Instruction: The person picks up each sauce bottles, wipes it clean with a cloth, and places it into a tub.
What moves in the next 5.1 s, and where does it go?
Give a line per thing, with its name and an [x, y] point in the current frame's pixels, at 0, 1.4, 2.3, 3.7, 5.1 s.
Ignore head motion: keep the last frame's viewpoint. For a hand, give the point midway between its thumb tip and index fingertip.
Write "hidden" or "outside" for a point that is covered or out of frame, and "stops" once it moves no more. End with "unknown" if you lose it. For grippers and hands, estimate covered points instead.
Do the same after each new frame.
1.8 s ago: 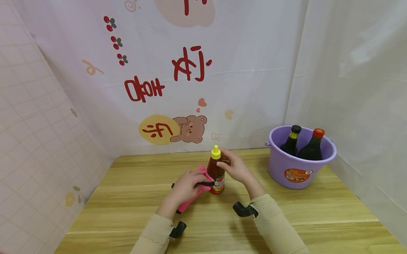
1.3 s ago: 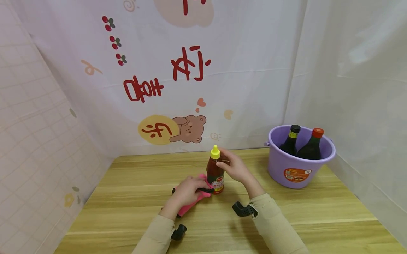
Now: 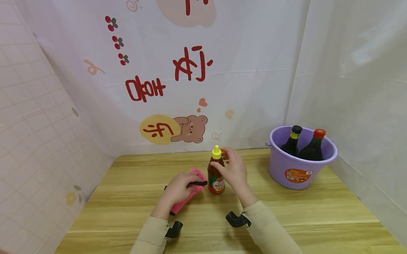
pink cloth with black trim: [189, 191] [195, 175] [195, 183] [194, 196] [195, 174]
left hand: [200, 186] [209, 168] [206, 178] [206, 193] [210, 169]

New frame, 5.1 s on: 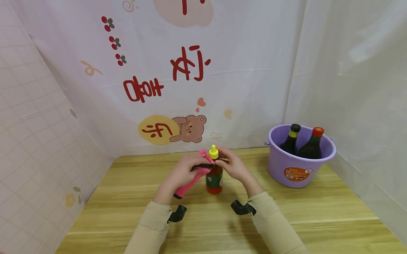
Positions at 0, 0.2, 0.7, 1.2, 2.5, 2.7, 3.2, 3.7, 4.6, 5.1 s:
pink cloth with black trim: [194, 174] [194, 175] [193, 181] [192, 190] [192, 197] [190, 197] [185, 186] [188, 175] [194, 179] [193, 189]
left hand: [209, 169] [208, 170] [206, 176] [206, 185] [204, 193] [202, 192] [198, 180] [202, 169] [207, 175] [206, 186]

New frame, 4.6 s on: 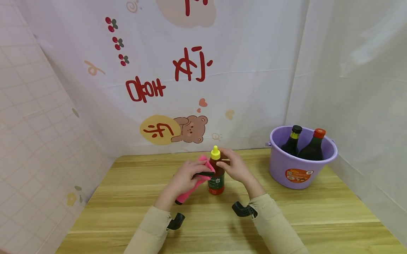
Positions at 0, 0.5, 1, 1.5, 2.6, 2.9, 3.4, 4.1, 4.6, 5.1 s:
red sauce bottle with yellow cap: [216, 173] [216, 172] [216, 173] [216, 173] [216, 173] [217, 173] [225, 171] [264, 132] [294, 118] [303, 127]
pink cloth with black trim: [195, 179] [195, 189] [195, 195] [194, 197] [189, 193] [189, 193] [192, 194] [182, 195] [165, 196] [156, 199]
left hand: [208, 175] [208, 186] [211, 194] [210, 195] [202, 191] [203, 191] [206, 192] [197, 193] [180, 193] [172, 196]
right hand: [217, 156] [216, 156] [216, 156] [216, 156] [213, 156] [214, 156] [227, 152] [273, 108] [310, 92] [317, 102]

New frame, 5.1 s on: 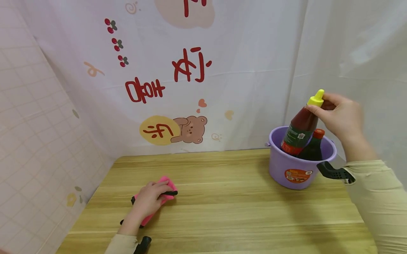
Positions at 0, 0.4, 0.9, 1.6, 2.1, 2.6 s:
red sauce bottle with yellow cap: [302, 127] [301, 136] [294, 145] [292, 149] stops
right hand: [315, 102] [309, 115] [300, 132] [294, 146] [297, 143] unknown

